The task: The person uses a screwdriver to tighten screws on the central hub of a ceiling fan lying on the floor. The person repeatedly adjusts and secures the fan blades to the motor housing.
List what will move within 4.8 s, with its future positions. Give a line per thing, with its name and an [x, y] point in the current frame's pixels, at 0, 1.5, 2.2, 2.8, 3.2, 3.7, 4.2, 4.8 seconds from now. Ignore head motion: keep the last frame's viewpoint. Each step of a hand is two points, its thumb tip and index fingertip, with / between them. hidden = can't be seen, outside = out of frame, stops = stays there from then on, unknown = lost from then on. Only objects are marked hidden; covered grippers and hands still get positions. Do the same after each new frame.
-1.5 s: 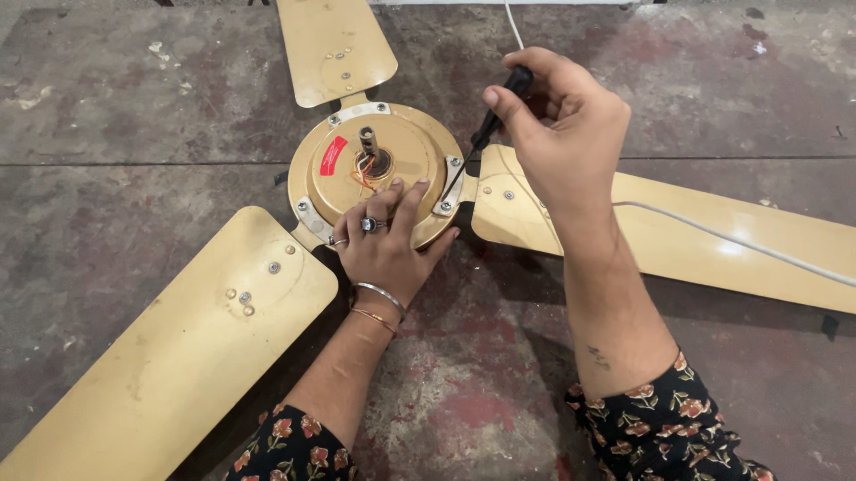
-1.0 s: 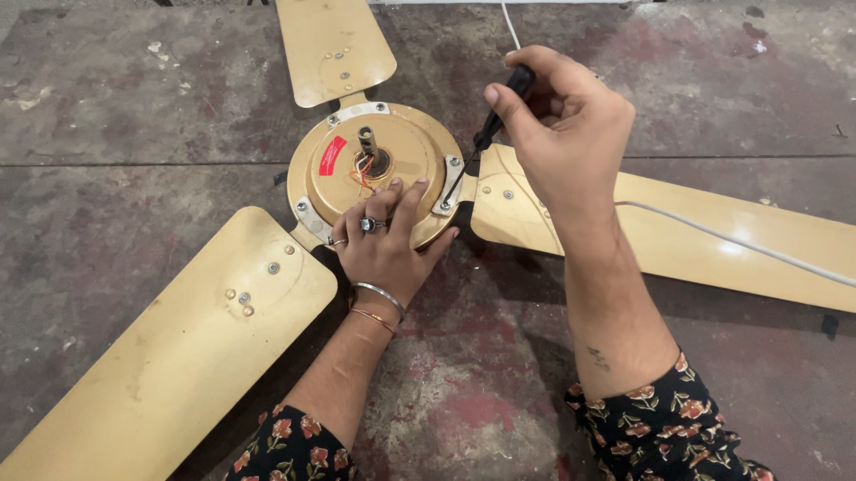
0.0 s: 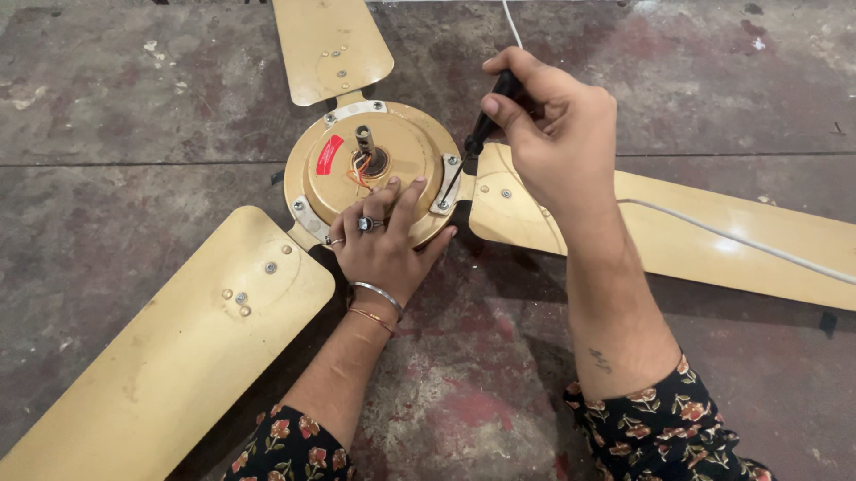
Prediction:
black-handled screwdriver: [477, 135] [466, 138] [452, 141] [472, 138] [469, 138] [464, 140] [465, 144] [454, 149]
left hand: [452, 228]/[418, 181] [450, 229]/[419, 181] [451, 227]/[417, 180] [451, 231]/[418, 180] [449, 229]/[417, 180] [450, 230]/[418, 180] [447, 230]/[416, 181] [361, 216]/[346, 184]
right hand: [488, 96]/[486, 66] [477, 106]/[460, 68] [456, 117]/[460, 76] [489, 93]/[488, 69] [478, 103]/[487, 78] [476, 101]/[477, 75] [477, 102]/[477, 77] [460, 114]/[461, 86]

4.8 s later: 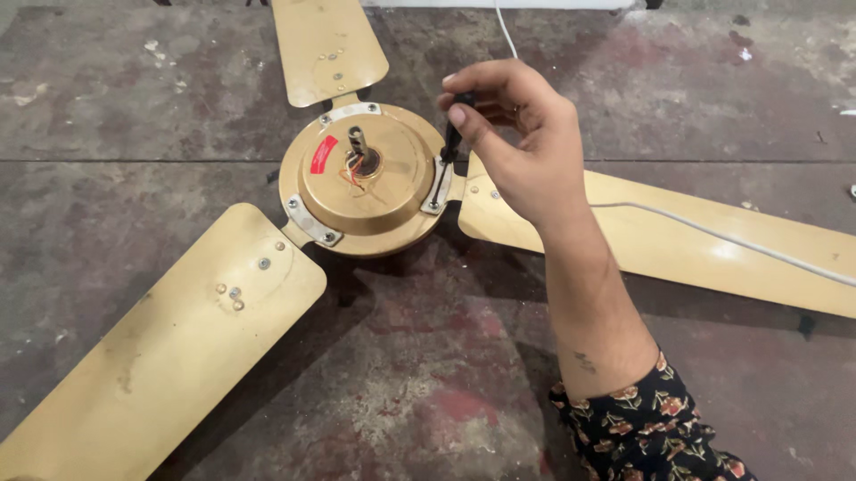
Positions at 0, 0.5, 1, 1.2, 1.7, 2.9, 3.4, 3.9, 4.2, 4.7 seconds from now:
black-handled screwdriver: [449, 147] [451, 150] [447, 153] [447, 156] [452, 138] [452, 141] [454, 140] [455, 141] [463, 140] [466, 126]
left hand: [357, 211]/[344, 180] [327, 239]/[301, 199] [372, 263]/[318, 214] [426, 262]/[375, 206] [447, 248]/[420, 204] [430, 243]/[425, 208] [416, 232]/[410, 206] [422, 241]/[427, 219] [419, 238]/[421, 211] [423, 233]/[427, 206]
right hand: [455, 113]/[456, 86] [445, 126]/[449, 99] [436, 136]/[442, 103] [435, 135]/[443, 104] [466, 106]/[461, 66] [466, 107]/[468, 81] [443, 119]/[456, 76] [432, 124]/[442, 72] [440, 118]/[456, 78] [462, 100]/[457, 53]

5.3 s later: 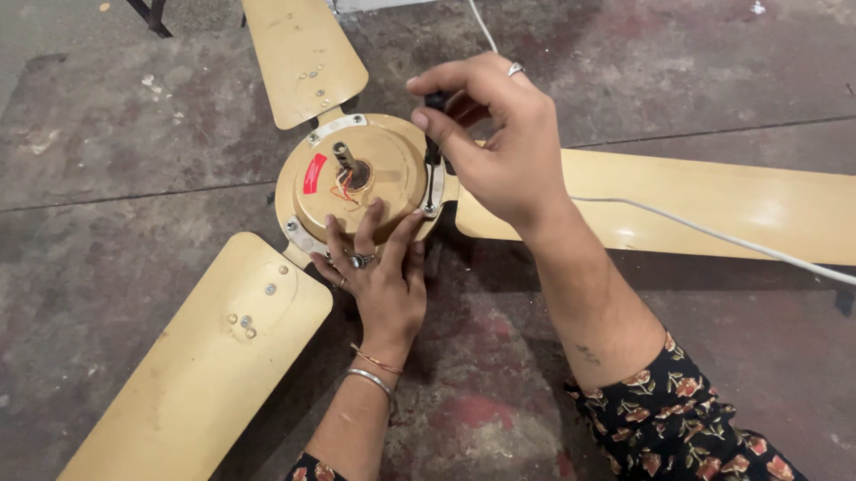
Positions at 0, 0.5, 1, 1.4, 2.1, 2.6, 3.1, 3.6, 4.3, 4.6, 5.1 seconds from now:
right hand: [417, 113]/[419, 85] [431, 105]/[427, 78] [429, 107]/[440, 73] [435, 113]/[430, 84] [430, 115]/[434, 78] [425, 121]/[431, 99] [430, 119]/[417, 86] [415, 120]/[418, 100] [417, 119]/[423, 91] [422, 125]/[410, 99] [415, 138]/[411, 119]

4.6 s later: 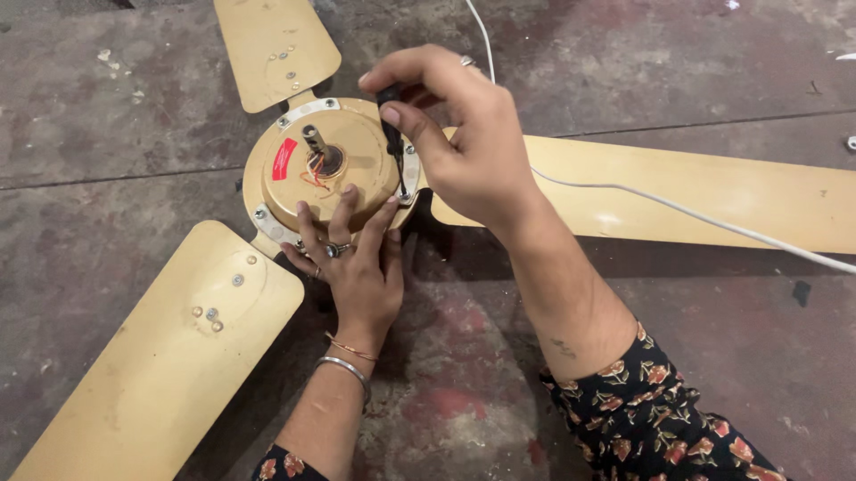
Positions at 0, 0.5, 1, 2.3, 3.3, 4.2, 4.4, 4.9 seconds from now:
black-handled screwdriver: [395, 140] [399, 149] [375, 165] [398, 150] [408, 145] [394, 148] [399, 149] [406, 150]
left hand: [396, 234]/[396, 205] [393, 228]/[396, 201] [400, 233]/[400, 203] [389, 233]/[392, 210] [370, 243]/[274, 250] [393, 231]/[391, 202] stops
right hand: [390, 108]/[376, 80] [382, 121]/[377, 100] [353, 158]/[348, 134] [408, 103]/[398, 81] [407, 115]/[419, 73] [401, 116]/[402, 79] [409, 99]/[402, 64] [407, 99]/[410, 76]

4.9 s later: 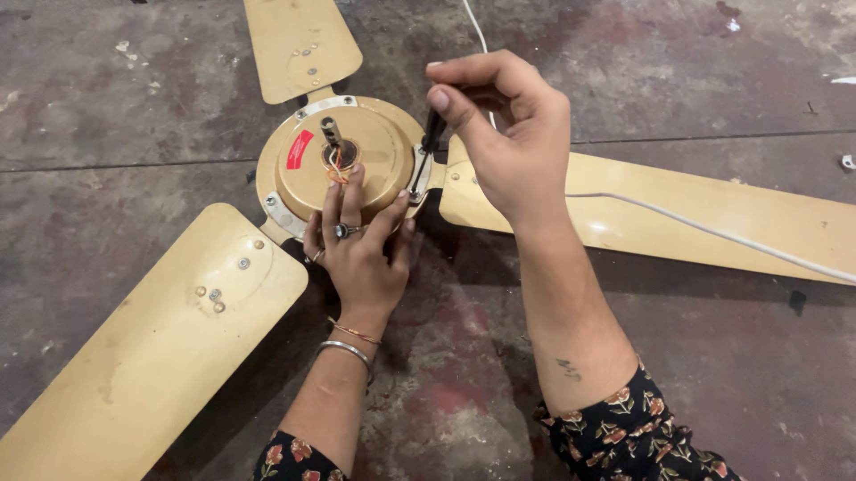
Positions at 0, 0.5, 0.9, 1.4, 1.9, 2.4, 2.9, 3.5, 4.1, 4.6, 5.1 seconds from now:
black-handled screwdriver: [429, 138] [434, 134] [435, 129] [427, 148] [408, 157] [417, 142] [419, 133] stops
left hand: [409, 222]/[406, 199] [408, 221]/[407, 202] [409, 222]/[408, 202] [410, 222]/[405, 198] [406, 220]/[403, 197] [411, 220]/[407, 195] [364, 211]/[279, 193] [379, 221]/[392, 193] [375, 216]/[404, 204] stops
right hand: [433, 88]/[439, 66] [446, 82]/[448, 66] [463, 72]/[451, 58] [436, 94]/[448, 80] [406, 122]/[411, 103] [411, 107]/[413, 87] [408, 108]/[409, 62] [425, 102]/[427, 53] [433, 95]/[430, 59] [411, 103]/[423, 58] [432, 85]/[434, 50]

